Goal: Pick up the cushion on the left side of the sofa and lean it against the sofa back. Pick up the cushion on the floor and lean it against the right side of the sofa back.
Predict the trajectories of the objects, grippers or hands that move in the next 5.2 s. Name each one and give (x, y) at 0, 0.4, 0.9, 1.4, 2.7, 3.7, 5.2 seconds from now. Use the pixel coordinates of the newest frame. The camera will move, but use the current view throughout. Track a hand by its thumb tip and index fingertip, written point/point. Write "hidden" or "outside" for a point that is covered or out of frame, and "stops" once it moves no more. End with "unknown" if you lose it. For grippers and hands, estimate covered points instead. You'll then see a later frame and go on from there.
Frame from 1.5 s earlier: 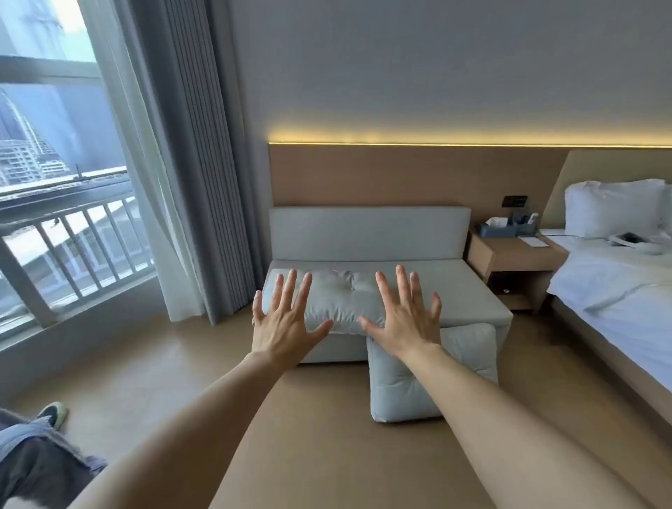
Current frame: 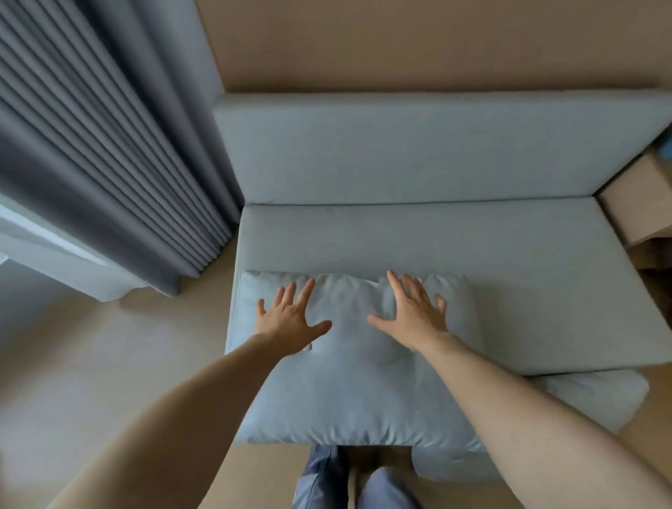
grey buttoned cushion: (355, 357) (355, 357) (358, 352) (360, 342) (340, 173) (331, 179) (331, 179)
grey buttoned cushion: (556, 415) (556, 415) (556, 415) (556, 415) (556, 415) (556, 415) (534, 425)
left hand: (331, 319)/(309, 277) (336, 295)/(320, 265) (330, 294)/(326, 288) (328, 296)/(327, 284) (310, 156)/(300, 97) outside/(619, 359) (533, 438)/(501, 384)
right hand: (369, 315)/(392, 272) (373, 294)/(391, 261) (393, 298)/(388, 282) (402, 296)/(400, 277) (376, 156)/(377, 103) outside (595, 438)/(576, 385)

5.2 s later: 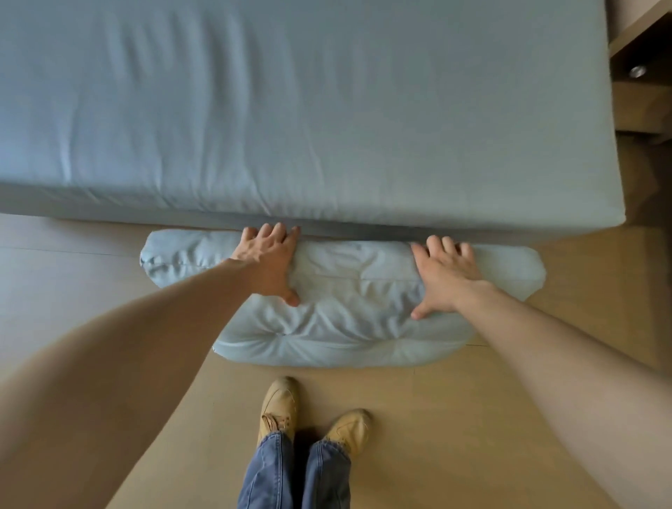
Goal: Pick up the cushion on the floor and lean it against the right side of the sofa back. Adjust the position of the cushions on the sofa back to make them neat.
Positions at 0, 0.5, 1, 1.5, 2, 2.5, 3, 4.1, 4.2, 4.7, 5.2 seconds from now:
grey buttoned cushion: (346, 299) (351, 316) (406, 258) outside outside outside outside outside stops
left hand: (304, 306)/(296, 229) (291, 318)/(291, 275) unknown
right hand: (408, 320)/(417, 244) (410, 335)/(415, 281) unknown

